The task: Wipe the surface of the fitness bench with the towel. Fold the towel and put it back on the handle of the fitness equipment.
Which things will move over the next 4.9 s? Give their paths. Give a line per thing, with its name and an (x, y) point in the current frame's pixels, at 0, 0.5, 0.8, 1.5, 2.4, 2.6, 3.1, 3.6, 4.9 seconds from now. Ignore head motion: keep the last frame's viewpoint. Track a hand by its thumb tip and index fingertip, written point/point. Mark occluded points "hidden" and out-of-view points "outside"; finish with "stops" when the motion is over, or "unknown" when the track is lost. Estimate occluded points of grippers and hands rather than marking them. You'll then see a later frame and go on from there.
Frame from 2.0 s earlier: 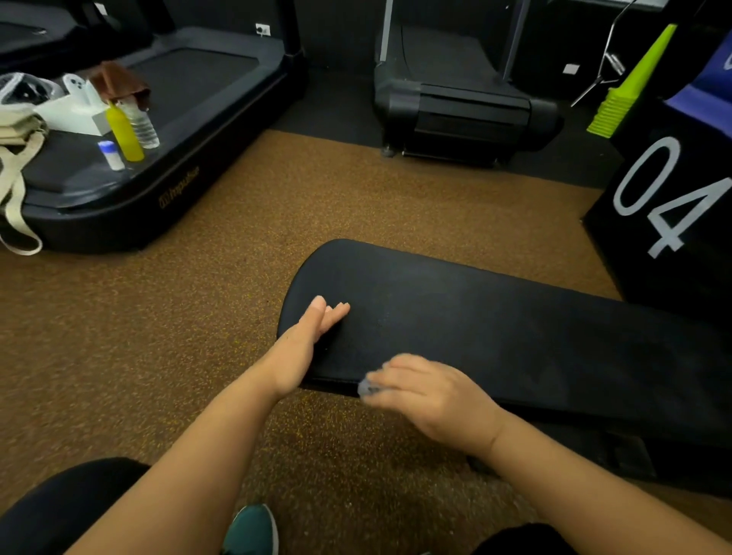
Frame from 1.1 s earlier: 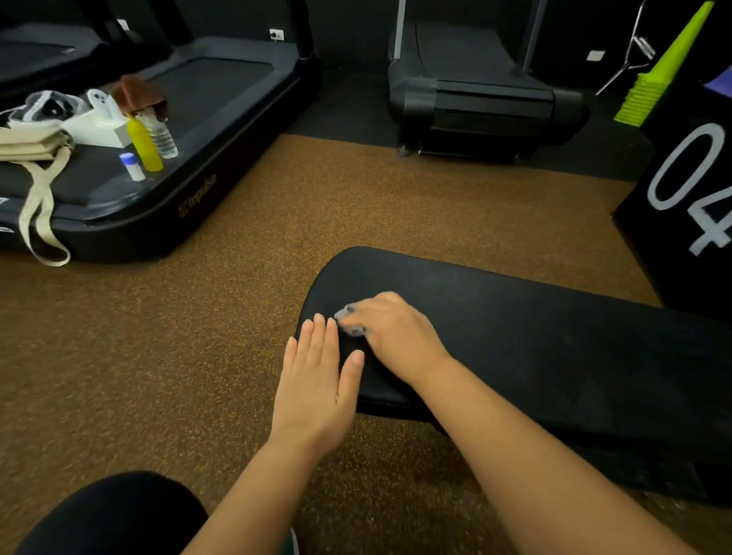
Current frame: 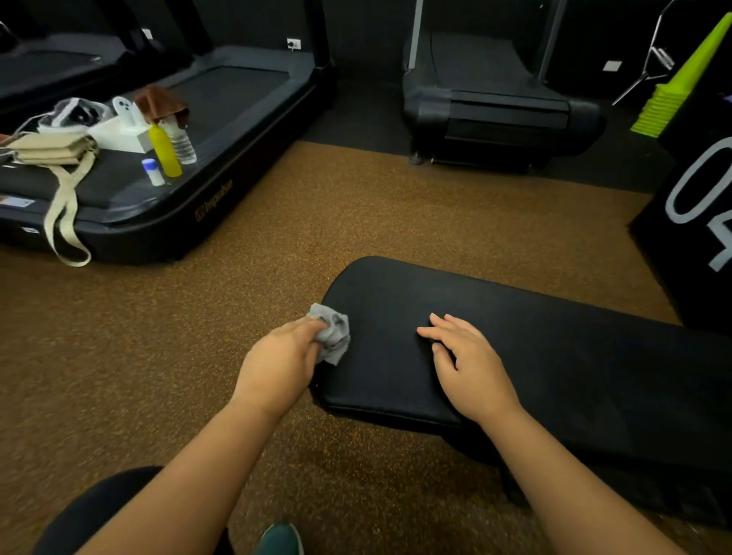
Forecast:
small gray towel: (329, 333) (350, 390) (397, 406) (485, 426) (565, 465) (588, 467) (523, 386) (520, 375) (599, 322)
left hand: (316, 341)/(324, 323) (336, 430)/(350, 401) (385, 440)/(395, 417) (500, 475)/(474, 358) (489, 472)/(474, 376) (492, 470)/(475, 376) (532, 422)/(517, 334) (484, 338)/(519, 338) (572, 335)/(547, 250)
right hand: (438, 342)/(417, 326) (437, 344)/(417, 328) (452, 353)/(425, 340) (498, 401)/(477, 369) (588, 469)/(560, 443) (602, 479)/(575, 439) (529, 392)/(523, 331) (546, 380)/(538, 361) (614, 282)/(600, 264)

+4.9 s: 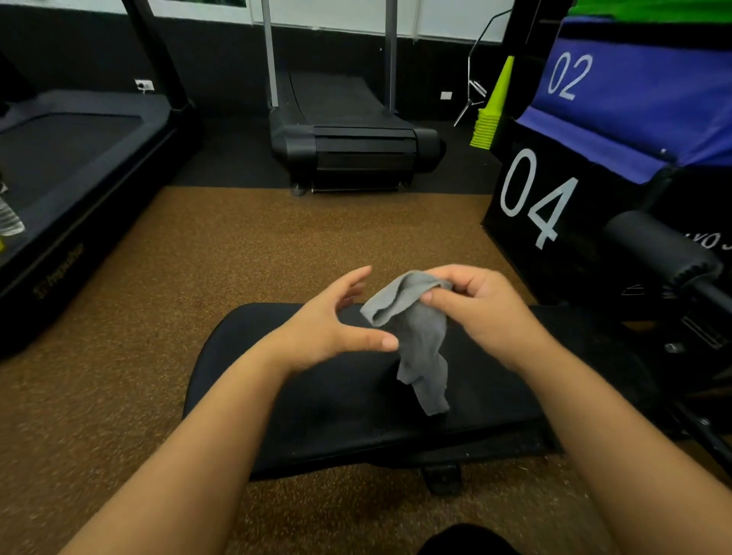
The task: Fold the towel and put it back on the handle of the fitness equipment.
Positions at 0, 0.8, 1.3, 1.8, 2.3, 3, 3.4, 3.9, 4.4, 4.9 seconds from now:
small gray towel: (419, 332) (391, 351) (389, 364) (389, 359) (385, 347) (391, 333) (388, 335) (418, 327) (611, 332) (627, 312)
left hand: (400, 349)/(380, 276) (377, 373)/(384, 371) (365, 357)/(367, 358) (379, 333)/(385, 306) (365, 361)/(371, 354) (385, 336)/(380, 307) (378, 330)/(381, 304) (407, 329)/(407, 314) (589, 345)/(595, 331) (625, 300)/(626, 294)
right hand: (422, 297)/(409, 285) (428, 374)/(415, 363) (419, 353)/(407, 343) (396, 324)/(386, 311) (406, 396)/(394, 352) (401, 325)/(394, 303) (396, 327)/(396, 301) (435, 328)/(431, 318) (636, 306)/(643, 289) (643, 300)/(675, 280)

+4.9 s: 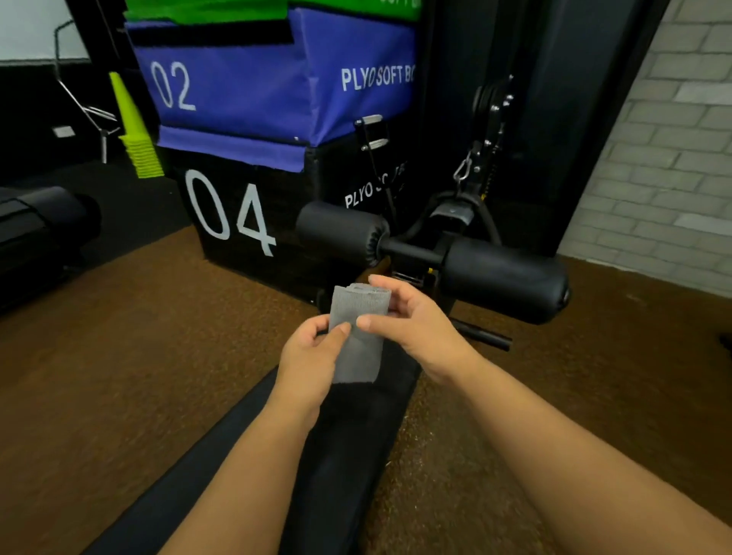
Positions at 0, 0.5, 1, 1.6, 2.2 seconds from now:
small gray towel: (357, 334) (489, 297) (517, 269) stops
left hand: (348, 323)/(345, 312) (471, 298)/(462, 275) (499, 256)/(501, 246) (510, 285)/(517, 240) (502, 293)/(512, 241)
right hand: (360, 320)/(368, 279) (504, 266)/(514, 245) (536, 240)/(546, 236) (516, 291)/(532, 241) (511, 290)/(527, 236)

